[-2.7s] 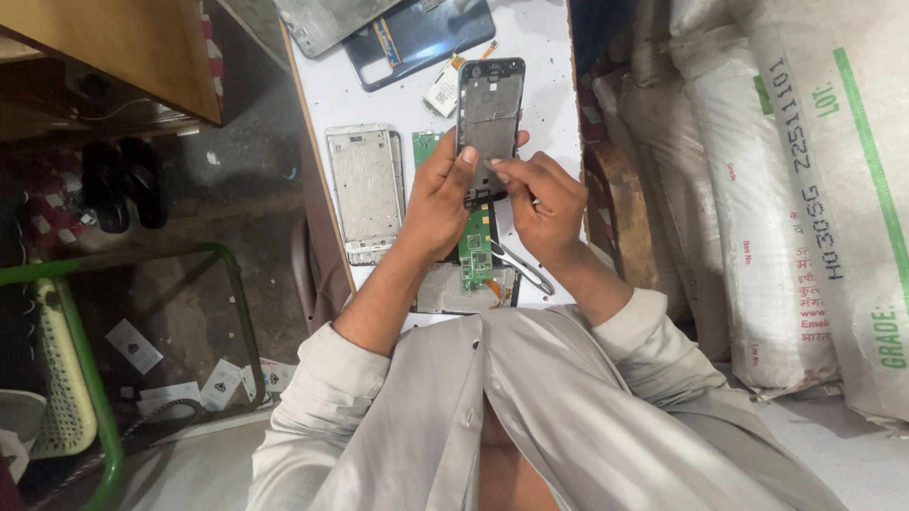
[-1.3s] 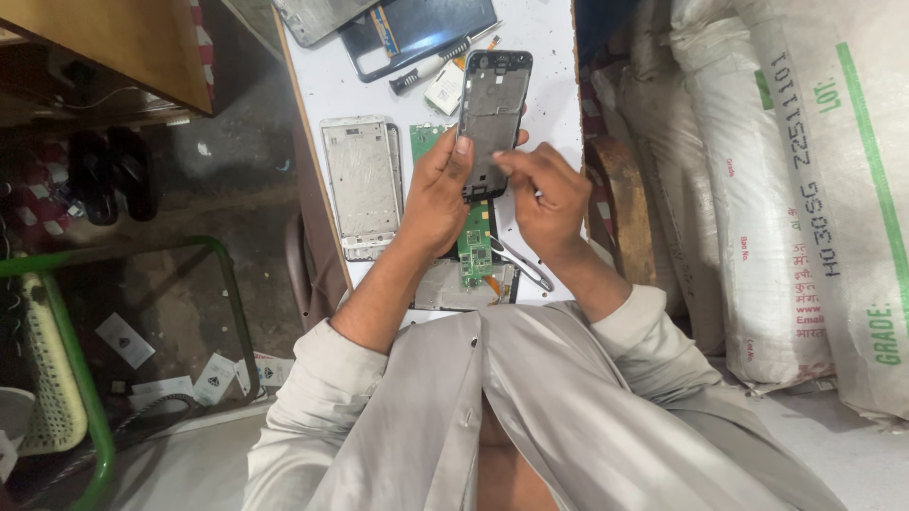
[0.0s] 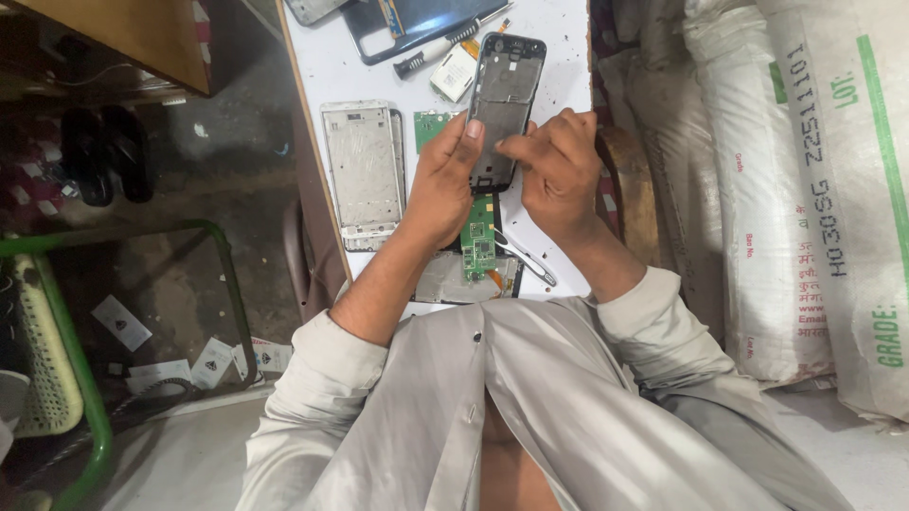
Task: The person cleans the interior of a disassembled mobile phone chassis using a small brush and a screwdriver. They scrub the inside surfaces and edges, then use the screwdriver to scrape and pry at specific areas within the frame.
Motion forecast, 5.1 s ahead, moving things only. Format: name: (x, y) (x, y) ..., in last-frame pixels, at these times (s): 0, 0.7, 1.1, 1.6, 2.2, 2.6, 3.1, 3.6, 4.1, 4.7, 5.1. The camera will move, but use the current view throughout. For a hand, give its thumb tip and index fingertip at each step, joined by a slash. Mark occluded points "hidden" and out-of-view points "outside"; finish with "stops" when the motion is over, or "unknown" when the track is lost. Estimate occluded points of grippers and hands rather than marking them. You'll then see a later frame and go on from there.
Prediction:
black phone chassis: (503, 111) (502, 112) (504, 113) (504, 113) (502, 114) (500, 114) (502, 112) (503, 113) (503, 113) (485, 119) (484, 116)
small metal scraper blade: (496, 149) (496, 148) (493, 154) (492, 161) (488, 168) (490, 160) (498, 151) (490, 168) hidden hidden hidden
left hand: (476, 123)/(506, 120) (475, 124)/(504, 121) (478, 124)/(507, 121) (476, 126)/(508, 122) (474, 125)/(505, 116) (474, 125)/(508, 117) (477, 123)/(510, 116) (477, 125)/(511, 119) (476, 125)/(510, 123) (463, 123)/(497, 115) (461, 121)/(489, 102)
right hand: (524, 137)/(504, 146) (524, 139)/(504, 148) (521, 141)/(501, 153) (519, 143)/(499, 160) (518, 146)/(499, 163) (519, 145)/(501, 159) (529, 148)/(507, 150) (516, 151)/(497, 165) (515, 149)/(500, 168) (509, 164)/(491, 167) (511, 161)/(498, 161)

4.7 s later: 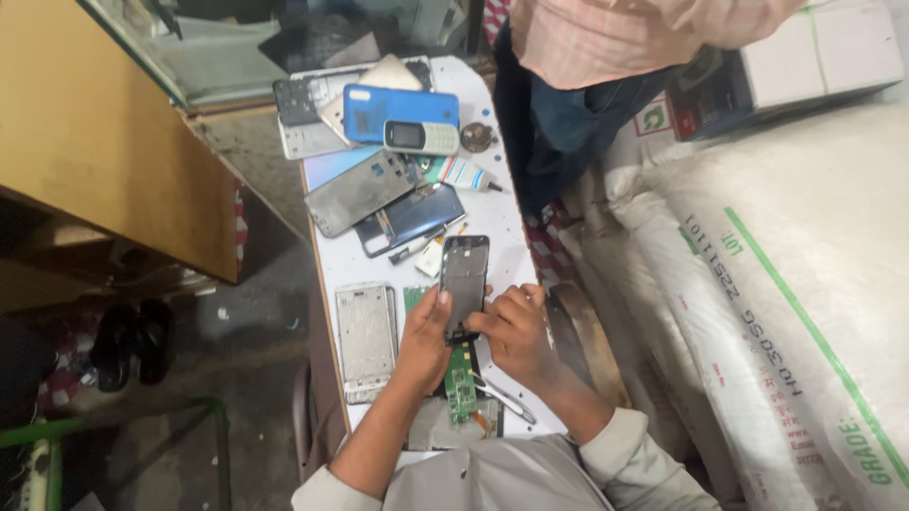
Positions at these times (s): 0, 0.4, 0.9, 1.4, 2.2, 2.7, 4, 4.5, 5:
black phone chassis: (463, 287) (462, 285) (465, 282) (462, 282) (462, 286) (460, 285) (456, 307) stops
small metal scraper blade: hidden hidden hidden (485, 302) (472, 317) (487, 288) (481, 296) stops
left hand: (445, 291)/(472, 283) (444, 290)/(465, 274) (441, 289)/(470, 273) (438, 292)/(470, 269) (440, 298)/(472, 275) (465, 307)/(467, 276) (462, 311)/(450, 288) (466, 314)/(456, 291) (466, 314)/(458, 294)
right hand: (485, 320)/(471, 323) (487, 317)/(476, 318) (508, 306)/(504, 291) (497, 310)/(494, 300) (486, 318)/(478, 307) (491, 296)/(490, 288) (489, 301)/(487, 297) stops

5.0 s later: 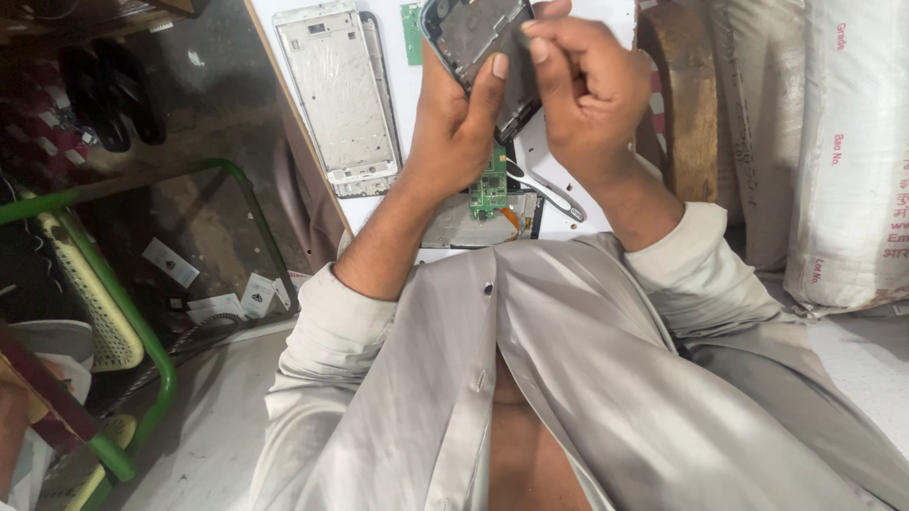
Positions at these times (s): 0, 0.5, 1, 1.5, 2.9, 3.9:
left hand: (498, 64)/(488, 27) (496, 60)/(483, 23) (488, 55)/(477, 16) (488, 57)/(480, 13) (468, 67)/outside (465, 64)/(508, 1)

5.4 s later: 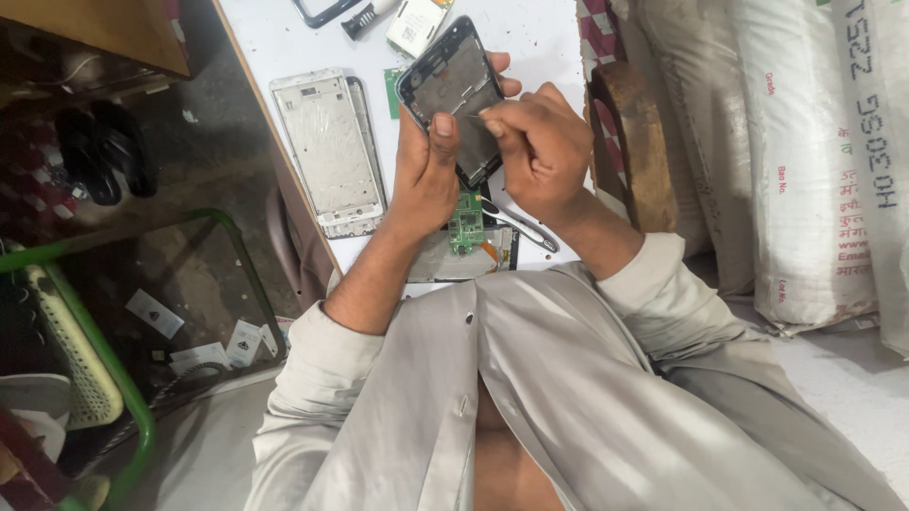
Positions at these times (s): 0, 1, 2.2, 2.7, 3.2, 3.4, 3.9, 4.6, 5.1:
small metal scraper blade: (480, 119) (482, 109) (499, 93) (497, 96) (498, 100) (498, 96) (499, 94) (488, 102) (482, 116)
left hand: (442, 118)/(465, 62) (437, 121)/(464, 53) (414, 114)/(479, 54) (412, 115)/(478, 56) (417, 118)/(480, 56) (421, 116)/(478, 56) (424, 116)/(478, 57) (422, 118)/(475, 60) (429, 122)/(480, 64)
right hand: (492, 111)/(495, 109) (492, 111)/(491, 104) (509, 96)/(509, 90) (507, 99)/(503, 93) (509, 103)/(502, 95) (508, 99)/(504, 94) (509, 93)/(506, 88) (495, 108)/(490, 102) (489, 117)/(488, 112)

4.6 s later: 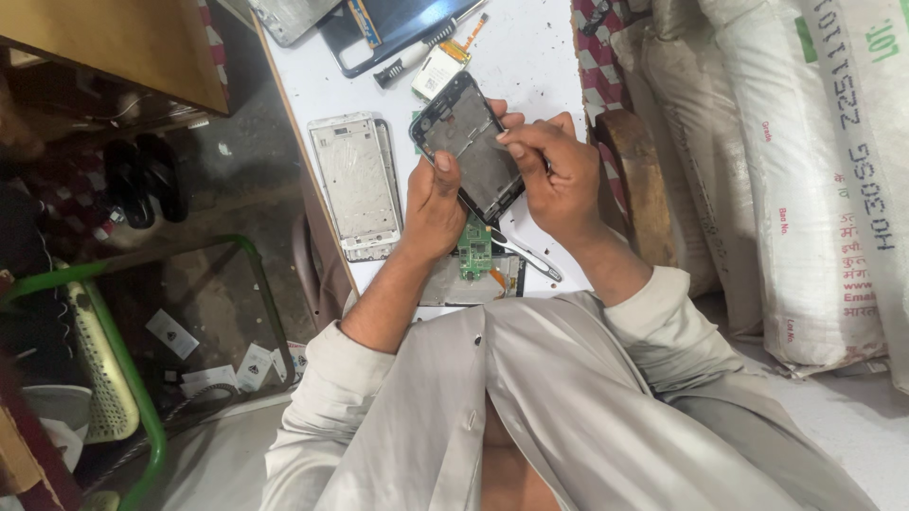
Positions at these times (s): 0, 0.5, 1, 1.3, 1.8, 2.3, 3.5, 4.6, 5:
small metal scraper blade: (500, 143) (494, 156) (508, 142) (489, 165) (499, 153) (501, 153) (502, 150) (492, 164) (556, 132)
right hand: (506, 149)/(502, 144) (500, 156)/(499, 152) (513, 145)/(509, 141) (499, 160)/(499, 158) (506, 151)/(505, 149) (506, 154)/(504, 153) (511, 152)/(507, 150) (514, 156)/(502, 163) (569, 127)/(563, 127)

